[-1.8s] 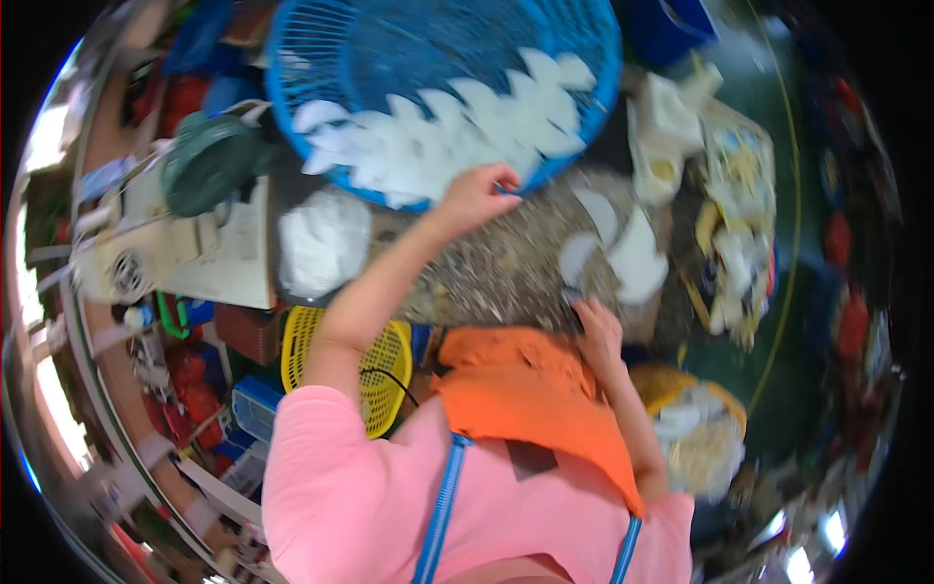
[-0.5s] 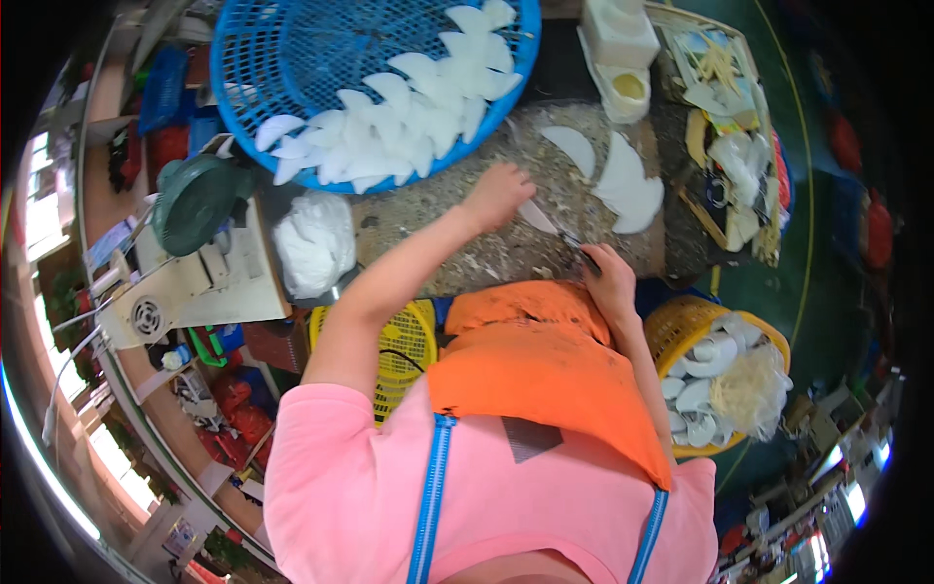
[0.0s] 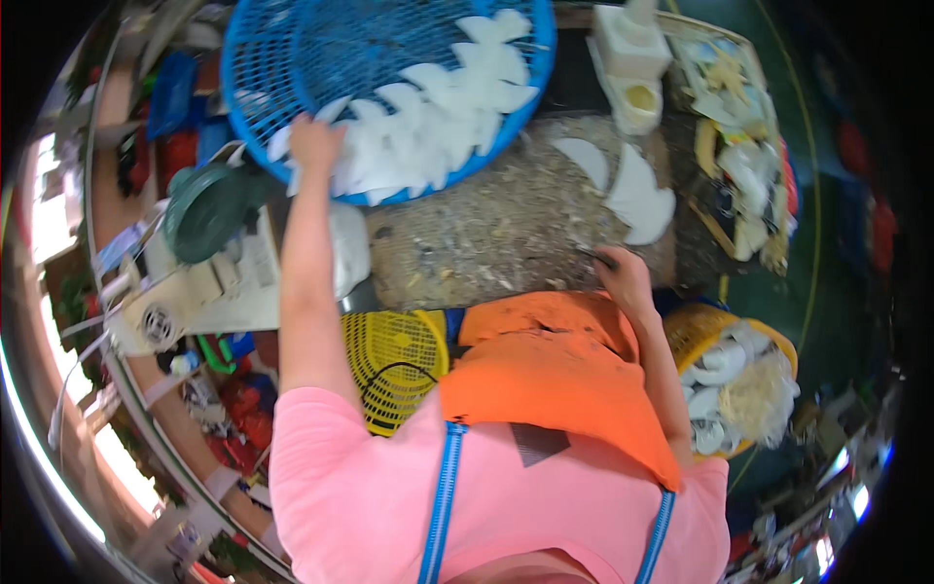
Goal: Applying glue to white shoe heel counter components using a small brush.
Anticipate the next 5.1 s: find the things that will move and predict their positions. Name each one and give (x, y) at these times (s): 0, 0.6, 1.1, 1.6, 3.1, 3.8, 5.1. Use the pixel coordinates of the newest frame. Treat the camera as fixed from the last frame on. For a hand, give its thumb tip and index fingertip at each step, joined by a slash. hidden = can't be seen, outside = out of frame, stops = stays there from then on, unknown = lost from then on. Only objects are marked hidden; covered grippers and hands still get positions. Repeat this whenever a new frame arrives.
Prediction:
small dark glue brush: (598, 257) (612, 188) (616, 165) (586, 166) (680, 238) (640, 101) (556, 180)
white crescent heel counter: (587, 159) (586, 159) (595, 168) (583, 180) (443, 91) hidden hidden
white crescent heel counter: hidden hidden hidden hidden hidden (540, 206) (513, 231)
white crescent heel counter: hidden hidden hidden hidden hidden (568, 180) (552, 169)
left hand: (338, 127)/(319, 127) (564, 160)/(558, 139) (575, 201)/(582, 197) (552, 156)/(559, 143) (426, 89)/(421, 66) (569, 227)/(582, 204) (506, 210)/(511, 207)
right hand: (600, 265)/(599, 250) (625, 195)/(615, 186) (623, 162)/(620, 153) (600, 189)/(586, 177) (688, 239)/(682, 237) (647, 106)/(645, 97) (565, 200)/(555, 188)

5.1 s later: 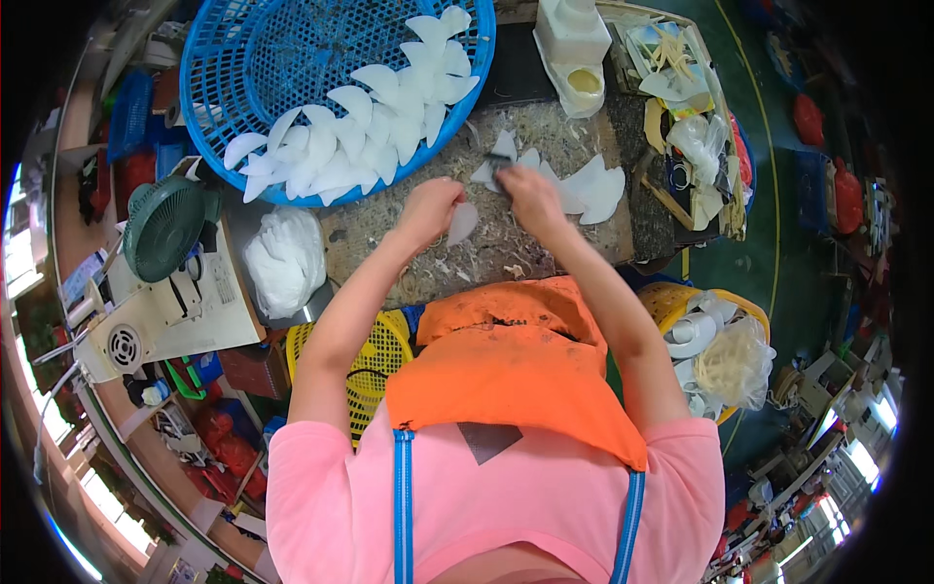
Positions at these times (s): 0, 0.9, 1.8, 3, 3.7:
small dark glue brush: (501, 166) (522, 154) (579, 79) (489, 196) (545, 203)
white crescent heel counter: (496, 156) (462, 165) hidden hidden hidden
white crescent heel counter: hidden (503, 158) (494, 166) (486, 221) (485, 232)
left hand: (453, 201)/(458, 198) (426, 174)/(425, 163) (489, 139)/(507, 127) (478, 240)/(482, 230) (466, 222)/(473, 212)
right hand: (511, 185)/(501, 175) (526, 154)/(527, 147) (582, 94)/(579, 83) (503, 209)/(489, 198) (543, 208)/(544, 200)

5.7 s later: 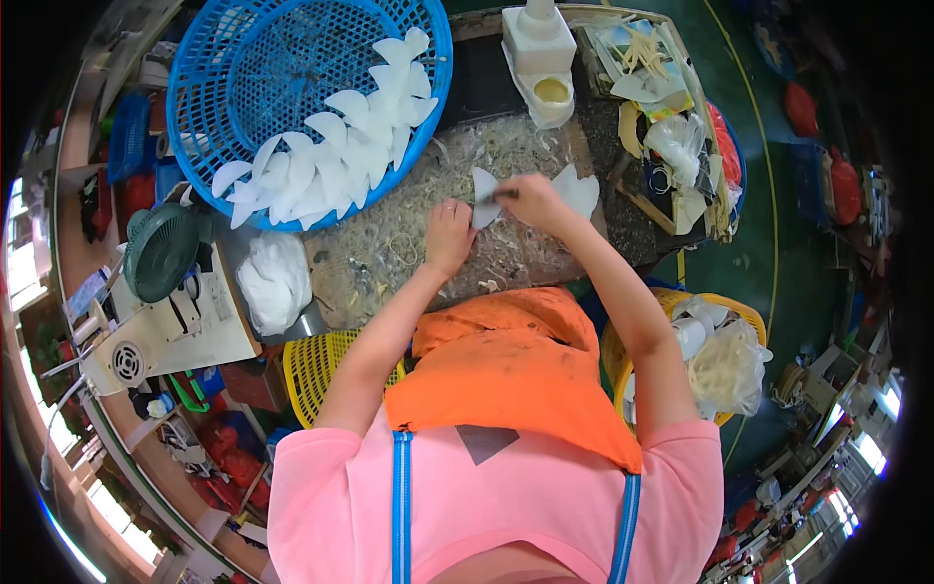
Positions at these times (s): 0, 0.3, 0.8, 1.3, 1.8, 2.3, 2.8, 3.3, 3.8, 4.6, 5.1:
small dark glue brush: (501, 194) (505, 227) (533, 203) (556, 228) (564, 91) (515, 155) (496, 151) (517, 170) (502, 196) (557, 79) (566, 91)
white crescent heel counter: (485, 196) (488, 195) (385, 138) hidden hidden hidden hidden hidden hidden hidden hidden
white crescent heel counter: (520, 204) (520, 204) (520, 204) (528, 206) (524, 147) (503, 153) (503, 153) (501, 177) (497, 173) (274, 183) (342, 71)
left hand: (473, 227)/(471, 217) (474, 224)/(473, 215) (390, 154)/(392, 140) (509, 197)/(519, 180) (494, 175)/(501, 168) (470, 189)/(470, 181) (463, 170)/(462, 158) (496, 153)/(499, 149) (493, 150)/(493, 147) (347, 164)/(346, 161) (364, 103)/(364, 94)
right hand: (505, 201)/(495, 194) (512, 230)/(508, 225) (538, 206)/(537, 199) (582, 247)/(556, 232) (566, 96)/(568, 88) (526, 183)/(512, 160) (504, 152)/(507, 150) (524, 199)/(514, 185) (518, 220)/(498, 204) (560, 79)/(564, 73) (579, 110)/(602, 123)

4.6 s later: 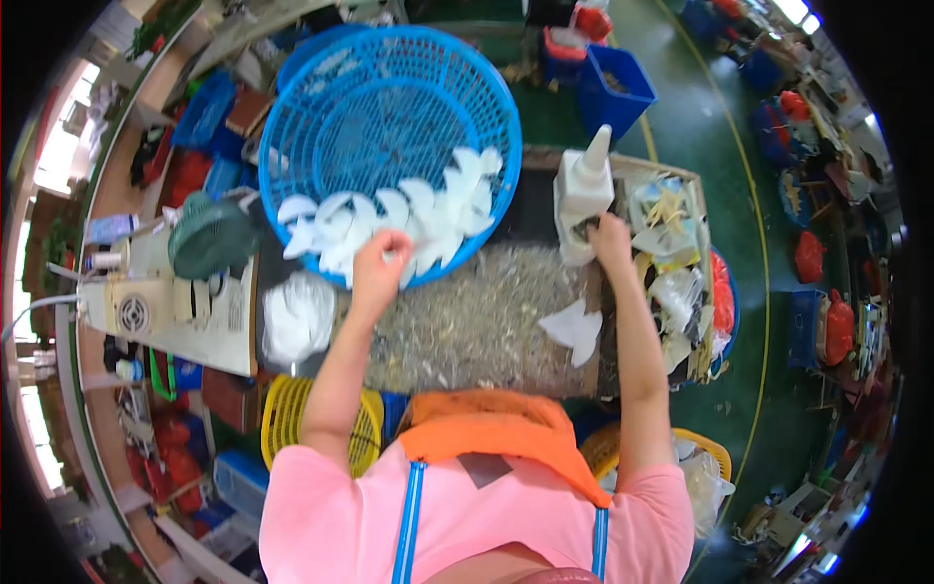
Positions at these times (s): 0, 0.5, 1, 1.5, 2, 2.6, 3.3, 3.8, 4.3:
small dark glue brush: (587, 226) (591, 238) (594, 230) (594, 230) (594, 230) (588, 231) (518, 346) (540, 349) (522, 321)
white crescent heel counter: (394, 251) (440, 180) hidden hidden hidden hidden hidden hidden hidden
white crescent heel counter: hidden hidden (570, 327) (570, 321) (540, 318) (516, 338) (496, 334) (491, 329) (500, 311)
white crescent heel counter: hidden hidden (600, 329) (585, 322) (557, 319) (532, 328) stops
left hand: (405, 250)/(405, 247) (429, 202)/(432, 195) (550, 344)/(568, 330) (555, 344)/(559, 336) (545, 356)/(559, 338) (501, 345)/(509, 334) (472, 339)/(471, 328) (476, 340)/(472, 337) (488, 341)/(490, 338)
right hand: (589, 226)/(594, 221) (597, 256)/(614, 270) (566, 351)/(593, 342) (567, 329)/(586, 319) (562, 335)/(567, 325) (591, 227)/(596, 220) (532, 352)/(522, 346) (558, 352)/(544, 343) (529, 318)/(526, 315)

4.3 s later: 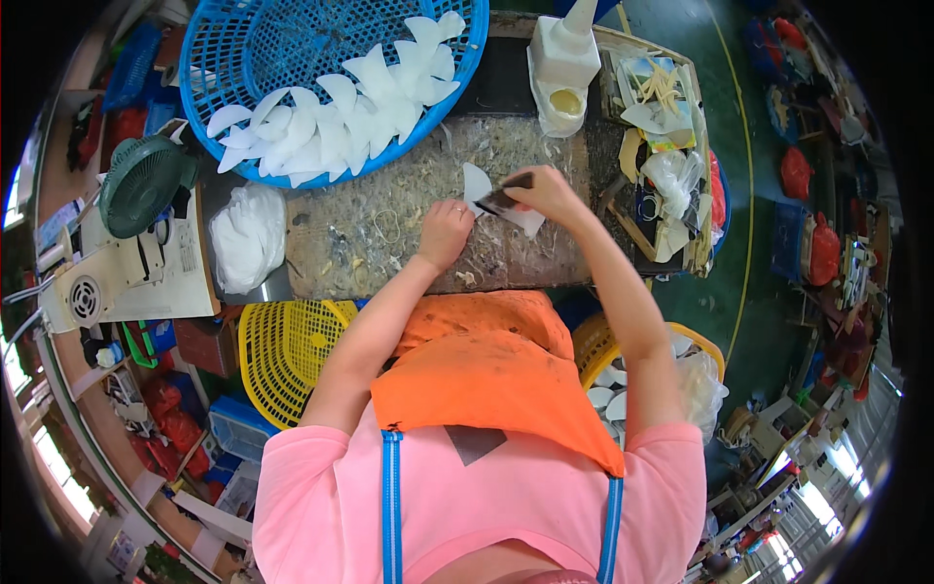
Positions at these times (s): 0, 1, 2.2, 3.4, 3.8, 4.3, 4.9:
small dark glue brush: (505, 194) (530, 201) (531, 207) (543, 238) (540, 184) (549, 269) (522, 187)
white crescent heel counter: (476, 185) (406, 108) hidden hidden hidden hidden hidden
white crescent heel counter: (501, 202) (501, 202) (496, 192) (444, 133) hidden hidden hidden
white crescent heel counter: hidden hidden (537, 193) (537, 193) (531, 210) (557, 221) (526, 215)
left hand: (465, 220)/(467, 216) (409, 115)/(395, 124) (480, 225)/(485, 221) (473, 168)/(469, 156) (492, 211)/(491, 206) (496, 204)/(507, 200) (491, 214)/(496, 202)
right hand: (512, 191)/(507, 188) (540, 214)/(537, 198) (536, 201)/(528, 190) (558, 253)/(548, 245) (547, 203)/(538, 191) (559, 292)/(548, 278) (524, 201)/(519, 192)

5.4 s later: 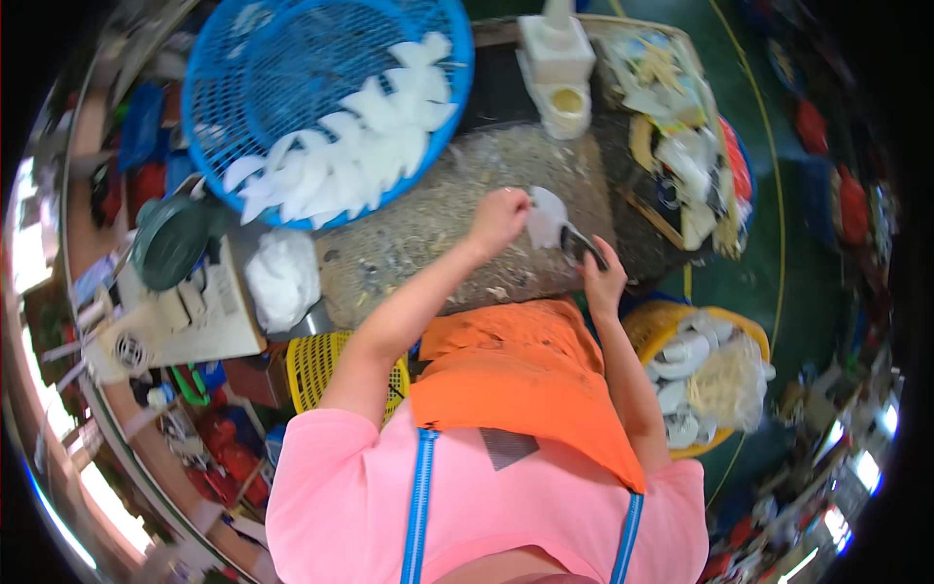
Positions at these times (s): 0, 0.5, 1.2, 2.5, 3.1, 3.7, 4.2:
small dark glue brush: (581, 245) (578, 269) (568, 93) (567, 206) (544, 189) (568, 117) (534, 180)
white crescent heel counter: (541, 225) (291, 166) hidden hidden hidden hidden hidden
white crescent heel counter: hidden (543, 205) (544, 212) (533, 211) (341, 126) hidden hidden
white crescent heel counter: hidden (560, 228) (560, 228) (560, 228) (560, 228) (553, 216) (516, 176)
left hand: (522, 212)/(523, 208) (308, 186)/(292, 185) (541, 239)/(539, 218) (516, 242)/(521, 229) (358, 139)/(350, 134) (532, 207)/(530, 197) (507, 221)/(507, 218)
right hand: (589, 252)/(594, 238) (583, 276)/(586, 262) (572, 93)/(572, 82) (570, 211)/(572, 205) (562, 204)/(549, 191) (568, 121)/(569, 114) (542, 176)/(538, 169)

